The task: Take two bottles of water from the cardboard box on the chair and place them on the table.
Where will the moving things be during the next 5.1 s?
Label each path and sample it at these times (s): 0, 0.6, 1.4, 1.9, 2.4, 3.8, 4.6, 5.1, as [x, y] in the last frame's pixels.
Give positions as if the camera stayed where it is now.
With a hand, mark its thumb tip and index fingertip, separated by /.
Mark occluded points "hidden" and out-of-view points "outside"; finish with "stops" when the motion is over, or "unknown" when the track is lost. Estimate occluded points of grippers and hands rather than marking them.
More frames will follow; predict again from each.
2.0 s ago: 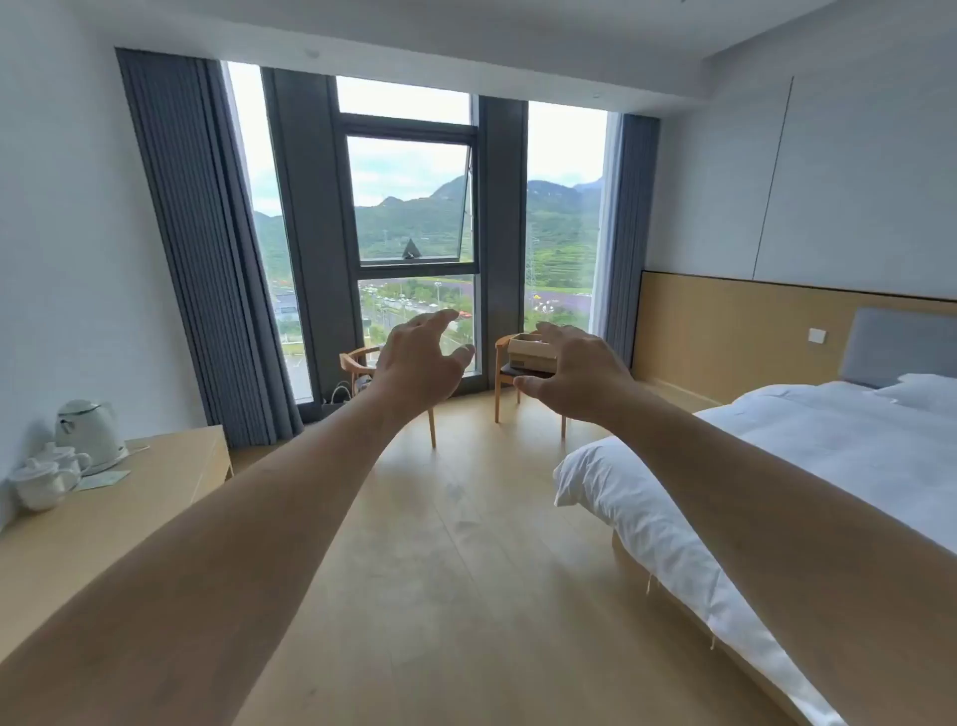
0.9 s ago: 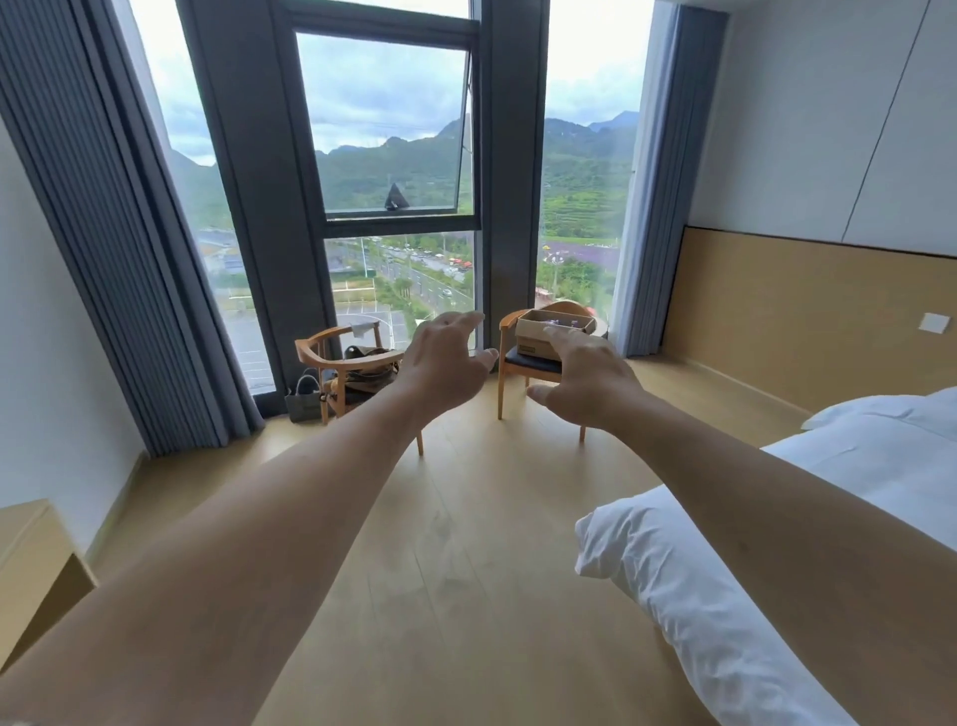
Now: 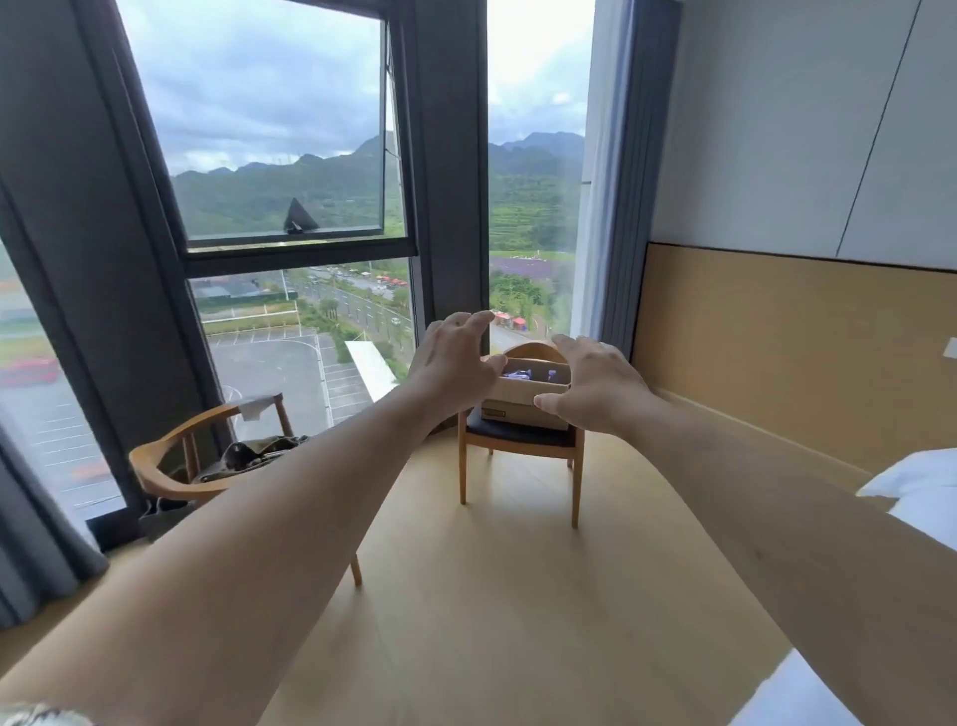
clear water bottle with purple cap: hidden hidden [512, 383] [512, 383] [512, 383] [516, 385] [510, 314] [466, 276]
clear water bottle with purple cap: hidden hidden [550, 392] [550, 392] [550, 392] [554, 392] [530, 316] [492, 276]
left hand: [501, 354]/[487, 309] [499, 274]/[490, 254] [514, 257]/[511, 244] [530, 266]/[526, 259] [523, 320]/[521, 318] [521, 374]/[509, 386] [518, 312]/[506, 312] [473, 272]/[458, 268]
right hand: [534, 395]/[552, 336] [517, 299]/[527, 264] [523, 270]/[533, 252] [537, 273]/[543, 260] [530, 321]/[539, 315] [540, 385]/[539, 384] [524, 310]/[529, 309] [486, 263]/[489, 267]

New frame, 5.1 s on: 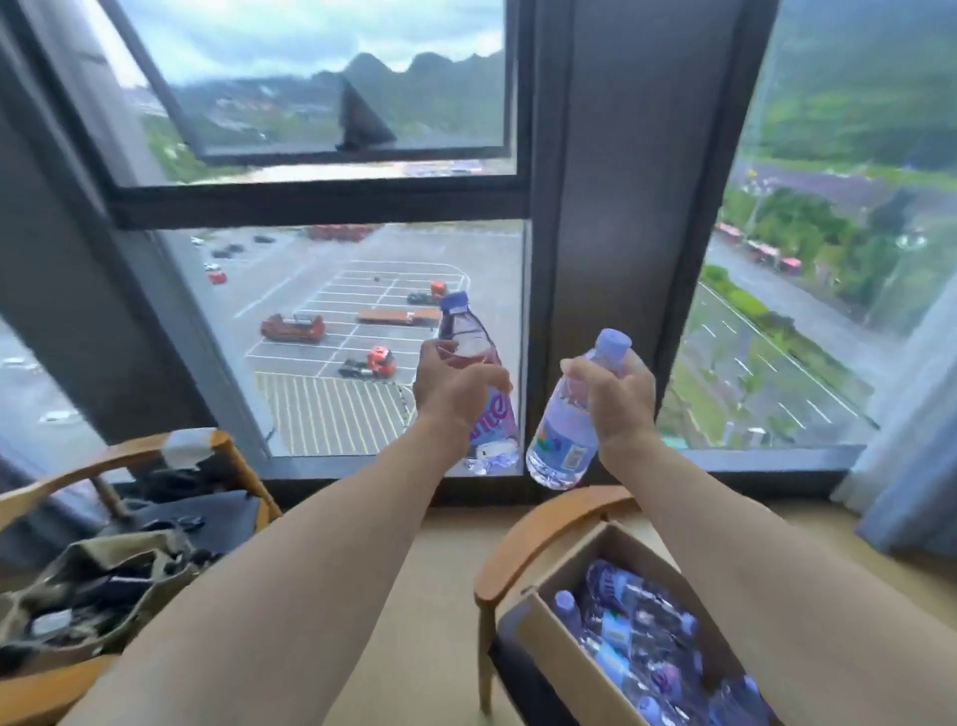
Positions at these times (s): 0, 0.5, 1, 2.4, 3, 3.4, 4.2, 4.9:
clear water bottle with purple cap: [478, 386] outside hidden hidden hidden hidden hidden hidden
clear water bottle with purple cap: [576, 412] outside hidden hidden hidden hidden hidden hidden
left hand: [508, 380]/[467, 347] outside unknown
right hand: [568, 360]/[580, 368] outside unknown

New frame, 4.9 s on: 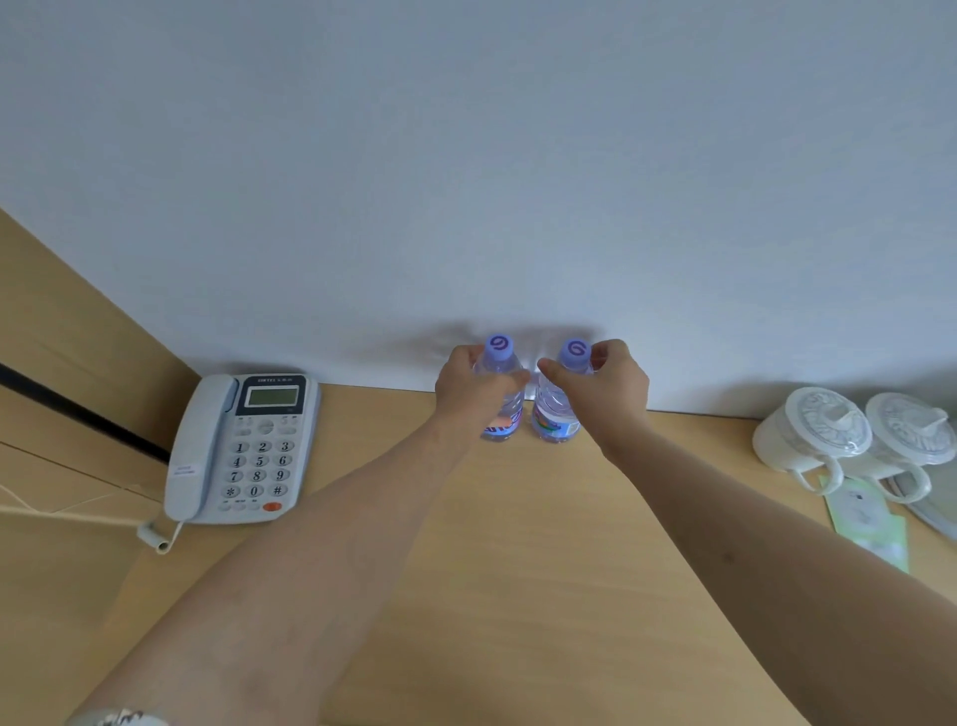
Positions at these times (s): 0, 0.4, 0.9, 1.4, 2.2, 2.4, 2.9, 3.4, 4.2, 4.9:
clear water bottle with purple cap: [499, 389] [503, 391] [510, 387] [507, 388] [513, 387] [514, 387] [515, 388] [513, 388] [513, 432] hidden
clear water bottle with purple cap: [561, 392] [562, 392] [561, 393] [562, 390] [565, 391] [566, 391] [566, 390] [565, 390] [555, 411] [555, 411]
left hand: [526, 372]/[491, 355] [537, 371]/[500, 346] [530, 363]/[496, 350] [530, 362]/[491, 362] [541, 359]/[499, 356] [540, 360]/[499, 356] [541, 363]/[499, 358] [541, 363]/[496, 357] [624, 359]/[589, 294] unknown
right hand: [545, 357]/[586, 356] [544, 374]/[582, 352] [543, 381]/[582, 352] [554, 386]/[578, 350] [575, 390]/[583, 346] [558, 377]/[582, 351] [583, 385]/[581, 347] [590, 387]/[574, 351] [633, 407]/[680, 337] unknown

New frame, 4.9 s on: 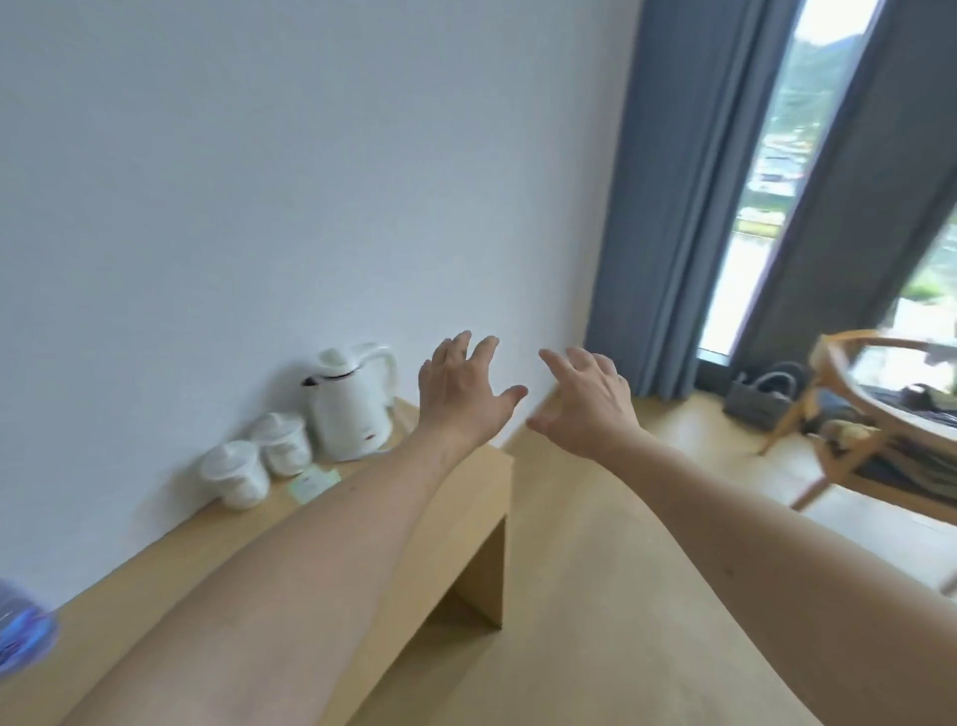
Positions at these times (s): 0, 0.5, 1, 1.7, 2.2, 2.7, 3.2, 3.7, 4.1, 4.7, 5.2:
left hand: [522, 385]/[488, 337] [943, 437]/[915, 376] outside outside outside outside outside outside outside outside outside
right hand: [524, 415]/[544, 347] [913, 474]/outside outside outside outside outside outside outside outside outside outside

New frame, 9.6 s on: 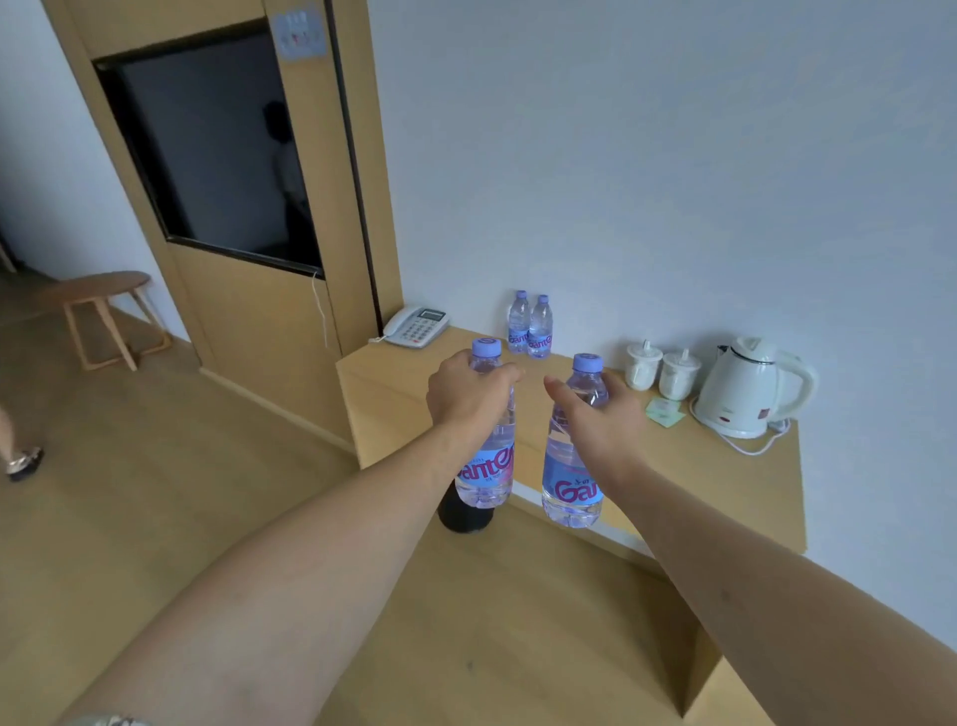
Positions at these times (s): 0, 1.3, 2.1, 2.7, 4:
clear water bottle with purple cap: [486, 425] [553, 311] [565, 336] [567, 325] [559, 320]
clear water bottle with purple cap: [577, 442] [591, 312] [594, 331] [586, 327] [581, 323]
left hand: [521, 367]/[505, 373] [574, 289]/[562, 291] [584, 318]/[570, 320] [570, 308]/[576, 303] [524, 296]/[513, 288]
right hand: [552, 377]/[566, 390] [580, 291]/[590, 297] [589, 314]/[600, 325] [580, 316]/[596, 319] [576, 316]/[591, 313]

